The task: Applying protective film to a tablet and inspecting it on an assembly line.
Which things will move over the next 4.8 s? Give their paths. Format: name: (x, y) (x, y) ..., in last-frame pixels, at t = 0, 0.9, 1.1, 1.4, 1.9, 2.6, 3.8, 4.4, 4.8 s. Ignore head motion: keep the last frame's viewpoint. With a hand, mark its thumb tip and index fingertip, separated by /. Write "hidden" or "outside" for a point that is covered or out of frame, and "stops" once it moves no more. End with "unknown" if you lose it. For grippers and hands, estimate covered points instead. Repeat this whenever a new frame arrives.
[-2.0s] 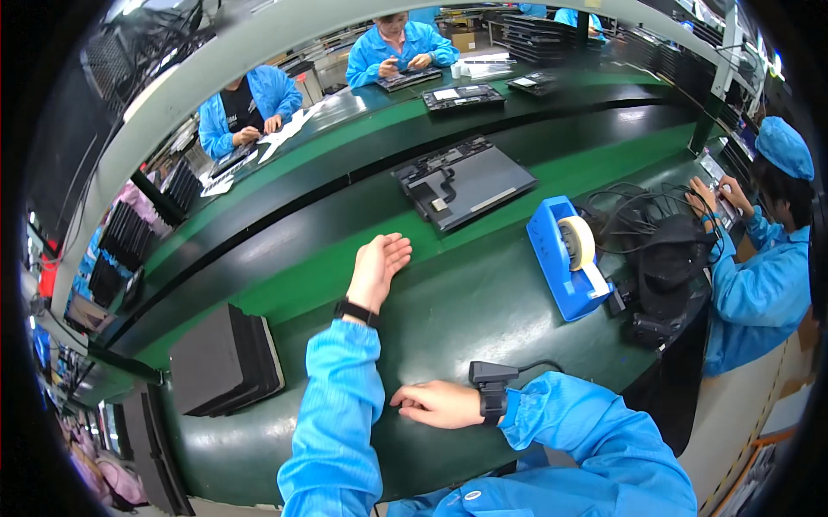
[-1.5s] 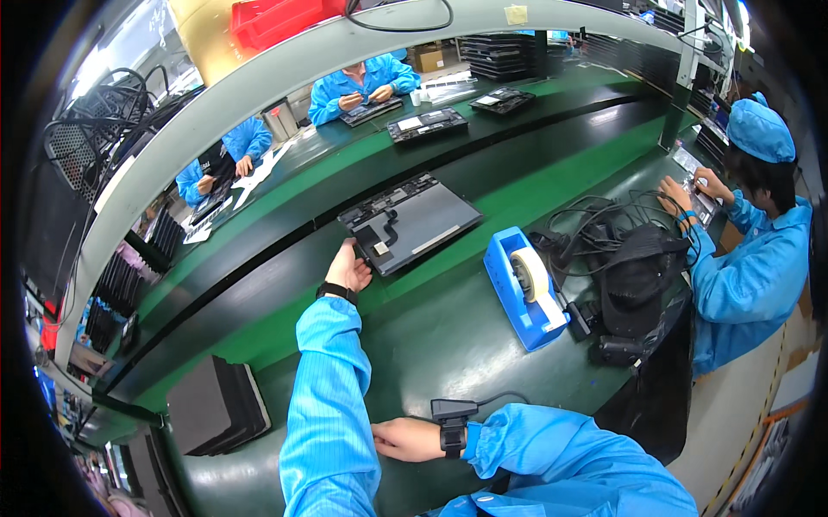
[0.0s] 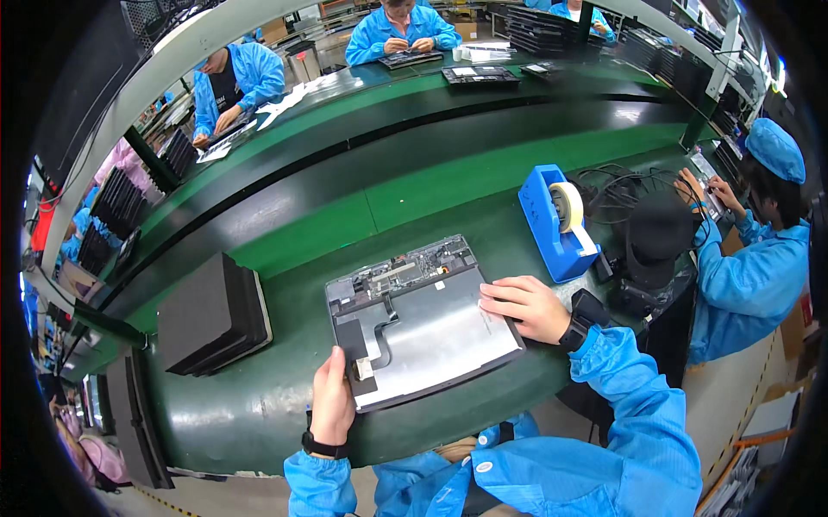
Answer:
black Acer tablet: (424, 326) (389, 254) (403, 272) (430, 292) (415, 305) (415, 308) (410, 305) (403, 309) (390, 256)
left hand: (338, 351)/(358, 347) (340, 283)/(341, 279) (340, 277)/(354, 276) (312, 309)/(321, 315) (337, 324)/(340, 319) (346, 327)/(340, 325) (331, 307)/(333, 320) (313, 299)/(327, 300) (348, 300)/(360, 280)
right hand: (501, 319)/(484, 303) (455, 211)/(466, 214) (462, 210)/(462, 221) (480, 241)/(479, 255) (471, 251)/(469, 264) (468, 258)/(490, 242) (466, 261)/(489, 274) (471, 258)/(452, 265) (465, 271)/(442, 260)

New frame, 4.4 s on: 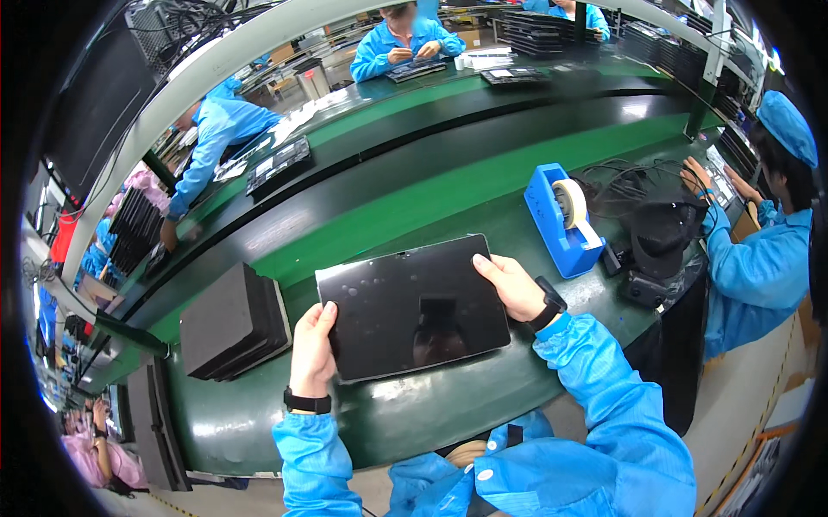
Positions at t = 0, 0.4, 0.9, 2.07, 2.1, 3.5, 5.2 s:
black Acer tablet: (414, 308) (397, 258) (381, 266) (368, 275) (368, 276) (389, 285) (378, 283)
piece of masking tape: hidden hidden hidden (594, 226) (594, 230) (503, 317) hidden
left hand: (330, 302)/(343, 303) (362, 301)/(374, 283) (357, 299)/(356, 283) (350, 319)/(347, 300) (351, 319)/(347, 301) (368, 324)/(364, 303) (370, 330)/(362, 305)
right hand: (479, 258)/(461, 266) (472, 270)/(451, 261) (460, 284)/(446, 296) (609, 232)/(601, 241) (607, 237)/(599, 245) (504, 319)/(502, 271) (454, 310)/(456, 326)

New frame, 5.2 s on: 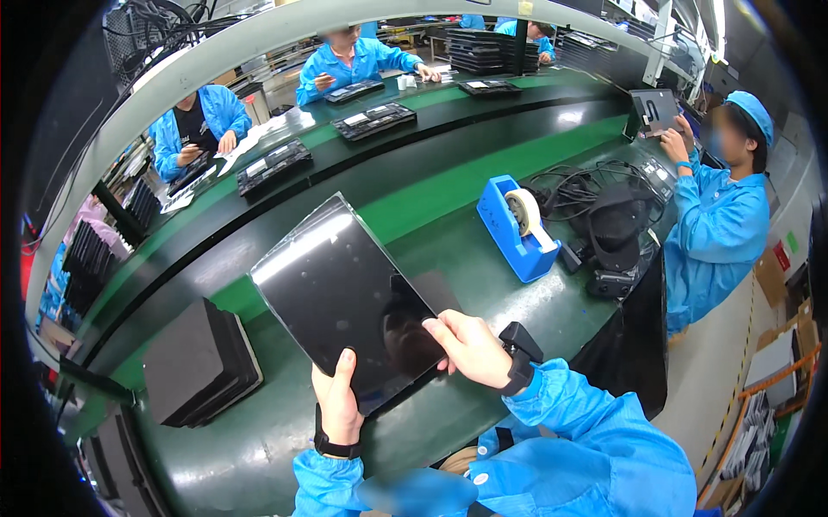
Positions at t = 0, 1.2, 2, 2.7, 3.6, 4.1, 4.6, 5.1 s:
black Acer tablet: (349, 304) (427, 330) (381, 319) (381, 318) (373, 315) (375, 313) (372, 310) (398, 313)
piece of masking tape: hidden (439, 241) (361, 236) (361, 238) (356, 224) (353, 220) (341, 219) (367, 229)
piece of masking tape: hidden hidden (541, 236) (550, 253) (396, 403) (392, 397) (391, 391) (406, 393)
left hand: (349, 352)/(335, 328) (336, 347)/(319, 328) (288, 347)/(279, 337) (286, 351)/(278, 338) (296, 345)/(285, 337) (299, 352)/(286, 344) (295, 351)/(279, 345) (316, 348)/(302, 342)
right hand: (430, 321)/(432, 337) (486, 261)/(470, 264) (543, 229)/(546, 240) (553, 256)/(545, 259) (407, 409)/(414, 360) (389, 399)/(400, 381) (399, 401)/(405, 400) (412, 381)/(390, 406)

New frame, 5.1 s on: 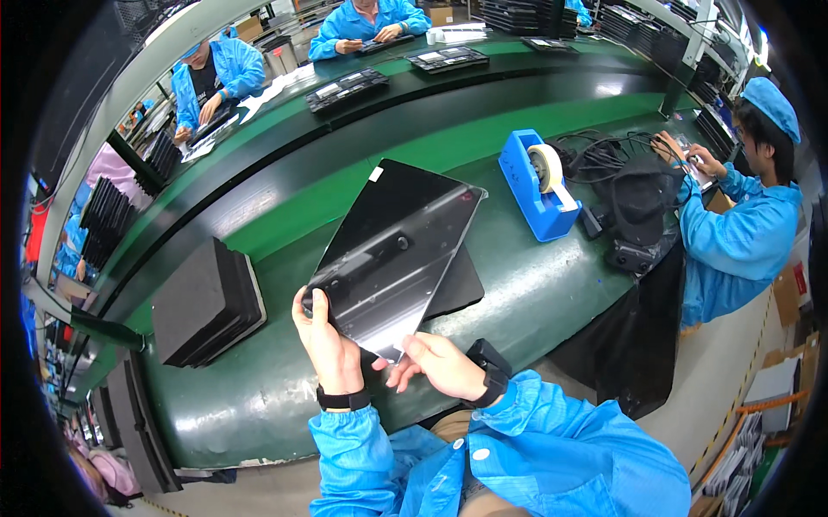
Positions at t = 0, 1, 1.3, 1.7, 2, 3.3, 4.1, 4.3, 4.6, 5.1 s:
black Acer tablet: (392, 256) (431, 241) (435, 190) (347, 162) (329, 168) (262, 193) stops
black foam pad: (453, 284) (453, 284) (453, 284) (453, 284) (453, 284) (173, 299) (173, 295) (185, 287) stops
piece of masking tape: (376, 173) (435, 163) (439, 141) hidden hidden hidden hidden hidden hidden hidden
piece of masking tape: (401, 344) (391, 334) (366, 288) hidden hidden hidden hidden hidden hidden hidden
left hand: (316, 291)/(305, 285) (339, 291)/(356, 276) (360, 273)/(366, 266) (293, 199)/(295, 205) (281, 202)/(278, 210) (149, 355)/(150, 348) (149, 346)/(150, 340) (148, 347)/(145, 347) (176, 339)/(158, 323) (355, 301)/(366, 294)
right hand: (407, 331)/(385, 356) (447, 277)/(428, 274) (433, 242)/(418, 242) (457, 220)/(448, 208) (458, 222)/(450, 214) (471, 222)/(455, 224) (468, 225)/(453, 229) (467, 225)/(453, 230) (462, 229)/(451, 233) (415, 236)/(405, 243)

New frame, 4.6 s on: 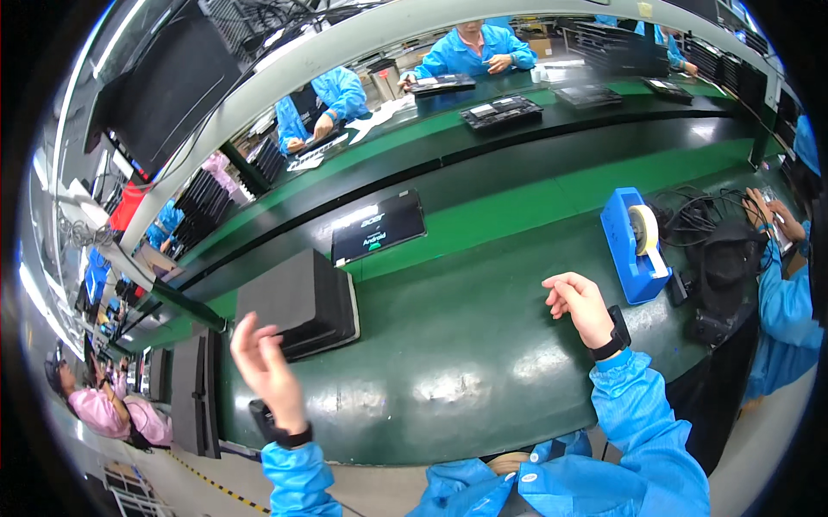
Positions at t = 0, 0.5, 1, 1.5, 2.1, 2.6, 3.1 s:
left hand: (270, 337)/(254, 320) (448, 336)/(460, 332) (443, 341)/(450, 335) (447, 348)/(454, 342) (459, 365)/(462, 361) (478, 353)/(483, 349) (468, 345)/(473, 337)
right hand: (559, 283)/(548, 286) (515, 285)/(505, 289) (494, 316)/(491, 314) (490, 328)/(489, 326) (477, 357)/(477, 353) (496, 349)/(494, 343) (496, 347)/(492, 341)

